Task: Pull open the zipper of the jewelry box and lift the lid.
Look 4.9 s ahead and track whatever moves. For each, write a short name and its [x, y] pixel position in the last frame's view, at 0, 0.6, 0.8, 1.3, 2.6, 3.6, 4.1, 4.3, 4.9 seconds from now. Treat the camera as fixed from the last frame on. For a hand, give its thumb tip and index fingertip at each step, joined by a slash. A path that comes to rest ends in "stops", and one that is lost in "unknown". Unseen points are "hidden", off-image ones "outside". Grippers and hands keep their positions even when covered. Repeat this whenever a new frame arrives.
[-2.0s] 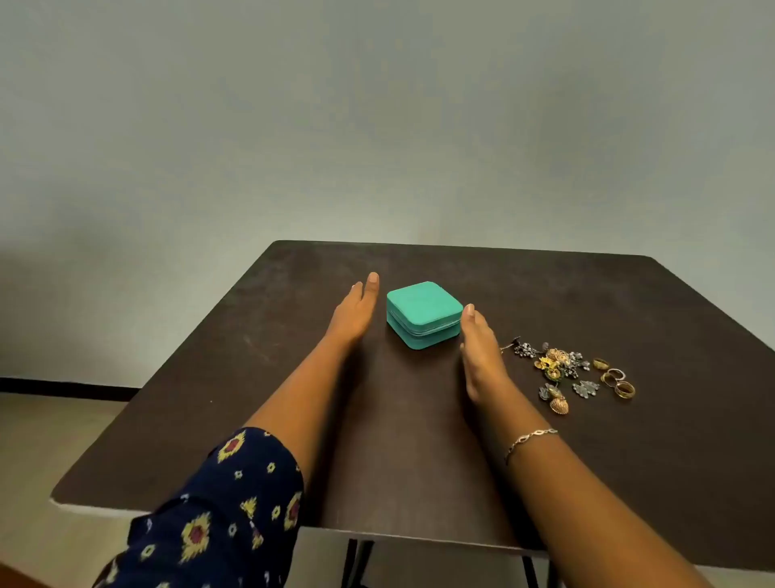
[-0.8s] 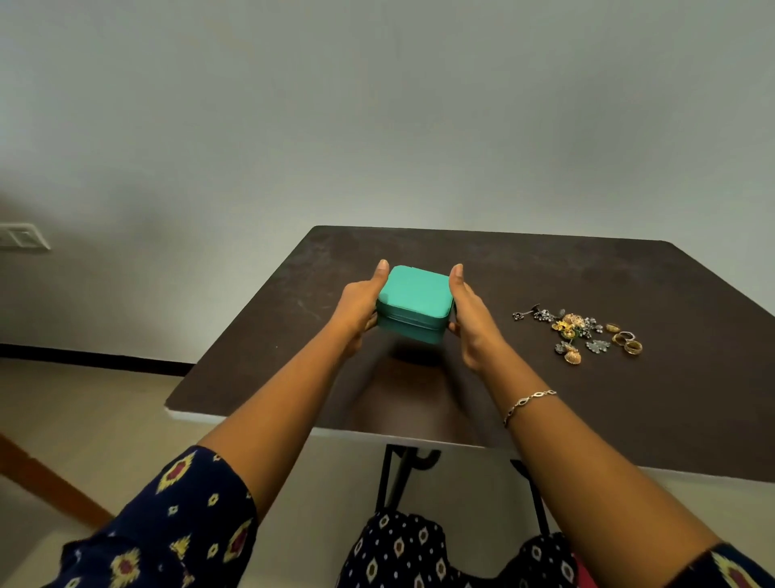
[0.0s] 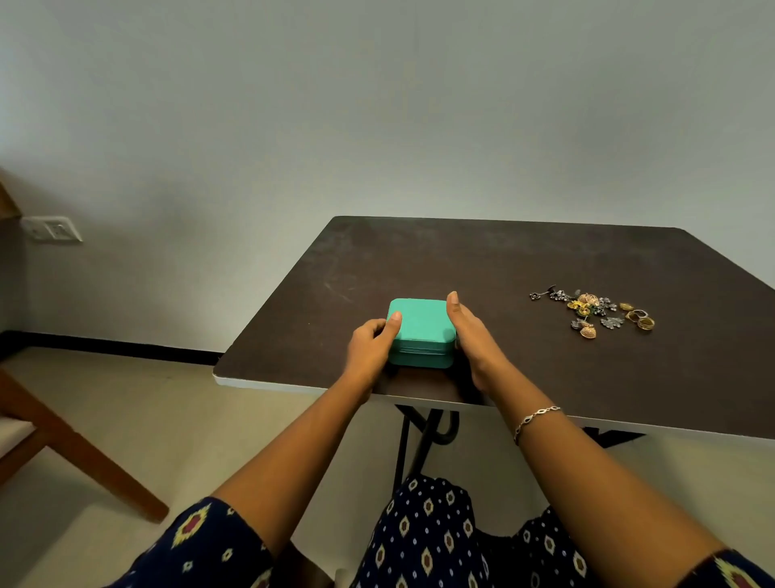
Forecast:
left hand: [397, 312]/[402, 324] [417, 345]/[402, 304] [415, 338]/[400, 298] [418, 333]/[402, 295] [417, 335]/[400, 297] [422, 334]/[397, 291] [448, 344]/[414, 365] [452, 344]/[422, 348] [433, 356]/[422, 356]
right hand: [447, 292]/[433, 309] [464, 325]/[440, 300] [458, 318]/[433, 299] [443, 303]/[427, 296] [459, 305]/[456, 307] [434, 332]/[437, 340] [436, 298]/[448, 283] [430, 306]/[442, 286] [430, 308]/[442, 285]

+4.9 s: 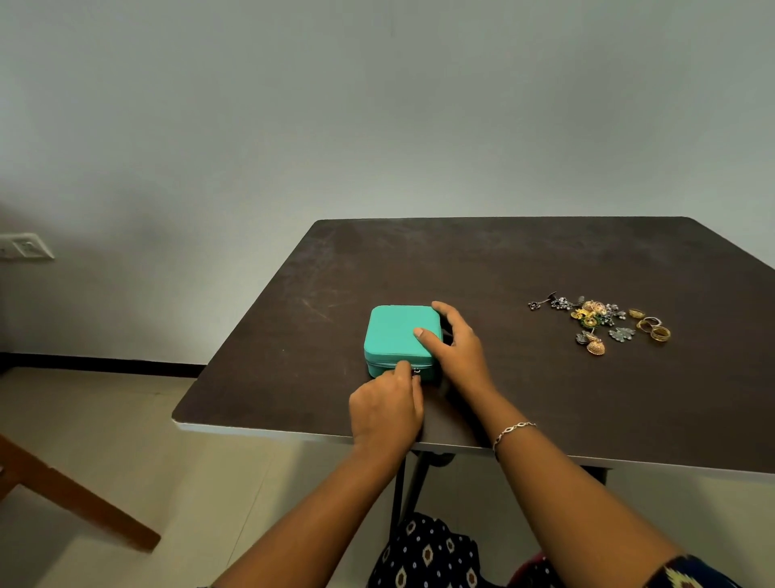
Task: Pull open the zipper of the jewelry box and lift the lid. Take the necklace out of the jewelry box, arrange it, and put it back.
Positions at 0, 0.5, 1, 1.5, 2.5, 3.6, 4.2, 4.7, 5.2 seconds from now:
teal zippered jewelry box: [403, 341] [401, 343] [400, 342] [402, 340] [401, 340] [401, 329] [405, 324] [401, 324] [400, 321]
left hand: [422, 385]/[410, 386] [361, 361]/[351, 365] [352, 341]/[345, 351] [362, 317]/[353, 323] [409, 364]/[379, 310] stops
right hand: [417, 328]/[431, 301] [419, 329]/[432, 300] [419, 330]/[431, 301] [419, 331]/[431, 301] [413, 348]/[422, 304] [434, 259]/[420, 278] [433, 268]/[431, 304] [409, 324]/[400, 317] [394, 338]/[387, 333]

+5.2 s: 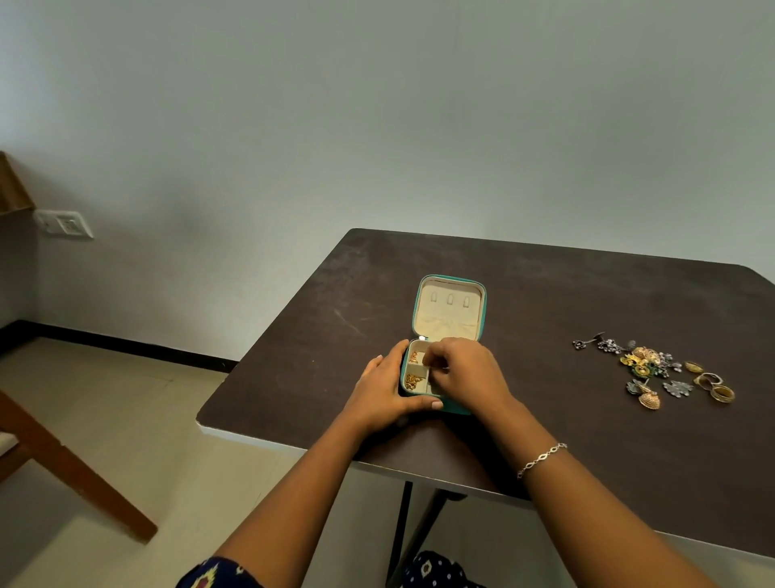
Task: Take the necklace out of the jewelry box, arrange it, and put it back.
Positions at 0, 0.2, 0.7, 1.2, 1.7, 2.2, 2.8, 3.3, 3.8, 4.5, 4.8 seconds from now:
thin gold necklace with ring pendant: [419, 356] [419, 356] [433, 335] [431, 324] [439, 307] [450, 323] [450, 331] [446, 327] [443, 336] [464, 308] [492, 319]
left hand: [443, 397]/[414, 335] [443, 399]/[412, 336] [411, 347]/[406, 317] [433, 330]/[431, 323] [421, 299]/[425, 293] [403, 275]/[408, 277] [406, 270]/[414, 275] [407, 264]/[414, 269] [423, 261]/[426, 273] [371, 261]/[373, 263] [392, 287]/[391, 280]
right hand: [431, 363]/[423, 356] [432, 361]/[422, 359] [443, 316]/[434, 315] [442, 297]/[435, 296] [451, 307]/[445, 301] [455, 322]/[442, 323] [456, 335]/[451, 334] [457, 330]/[451, 335] [460, 326]/[449, 337] [560, 336]/[549, 354] [618, 337]/[594, 346]

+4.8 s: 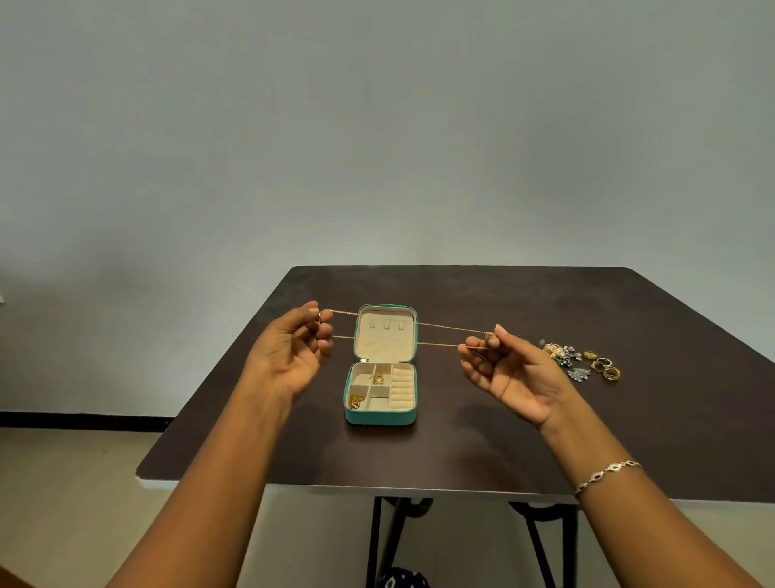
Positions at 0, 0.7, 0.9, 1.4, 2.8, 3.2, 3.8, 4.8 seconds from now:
thin gold necklace with ring pendant: [406, 332] [446, 358] [461, 351] [500, 351] [457, 371] stops
left hand: [322, 316]/[320, 309] [355, 365]/[367, 357] [374, 373]/[386, 363] [463, 418]/[474, 415] [477, 403]/[474, 401] [455, 388]/[457, 389] [438, 384]/[439, 378] [376, 414]/[354, 373]
right hand: [500, 334]/[492, 344] [513, 327]/[509, 336] [529, 315]/[526, 324] [516, 275]/[517, 284] [444, 329]/[440, 328] [448, 310]/[442, 309] [434, 372]/[427, 369] [382, 368]/[383, 364]

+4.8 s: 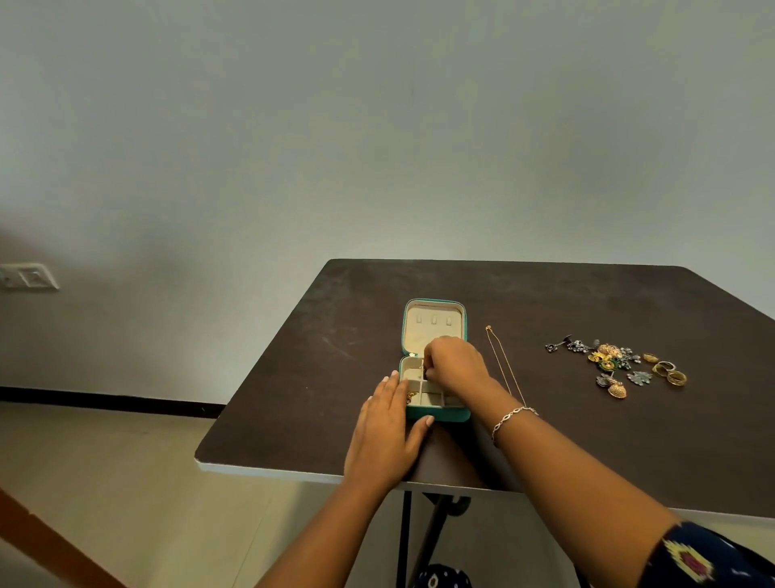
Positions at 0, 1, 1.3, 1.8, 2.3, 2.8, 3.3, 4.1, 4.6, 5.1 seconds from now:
beaded gold necklace with pearl pendant: hidden [435, 335] [439, 329] [472, 288] [499, 318] [512, 342] [536, 352] [529, 363] [525, 371] [514, 381]
left hand: [428, 410]/[404, 367] [438, 302]/[437, 288] [431, 298]/[435, 287] [407, 331]/[411, 324] [410, 321]/[415, 320] [437, 286]/[443, 284] [493, 272]/[492, 273] [521, 306]/[518, 306] [518, 326]/[517, 327] [514, 327]/[515, 326]
right hand: [429, 363]/[430, 359] [435, 289]/[429, 290] [449, 264]/[442, 263] [516, 224]/[502, 218] [593, 296]/[583, 295] [590, 398]/[590, 392] [584, 433]/[586, 431] [546, 418]/[548, 423] [543, 413]/[549, 418] [570, 396]/[546, 396]

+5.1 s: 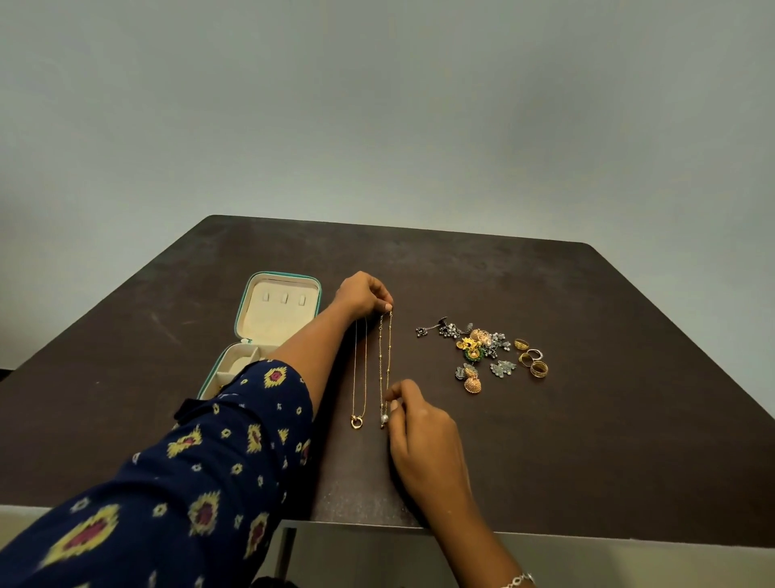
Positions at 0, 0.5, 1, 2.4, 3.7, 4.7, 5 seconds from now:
beaded gold necklace with pearl pendant: [385, 366] [368, 365] [368, 365] [368, 365] [368, 365] [368, 365] hidden
twisted gold chain: [221, 393] [221, 393] [221, 393] hidden [223, 393] [188, 359] [190, 340]
left hand: [388, 306]/[391, 305] [370, 287]/[376, 284] [222, 334]/[229, 329] [196, 388]/[198, 364] [206, 384]/[211, 364] [205, 384]/[211, 358] [204, 374]/[210, 362]
right hand: [394, 401]/[382, 396] [400, 397]/[392, 395] [392, 399]/[389, 403] [214, 382]/[223, 372] [234, 375]/[228, 370] [189, 299]/[176, 317] [170, 272]/[154, 289]

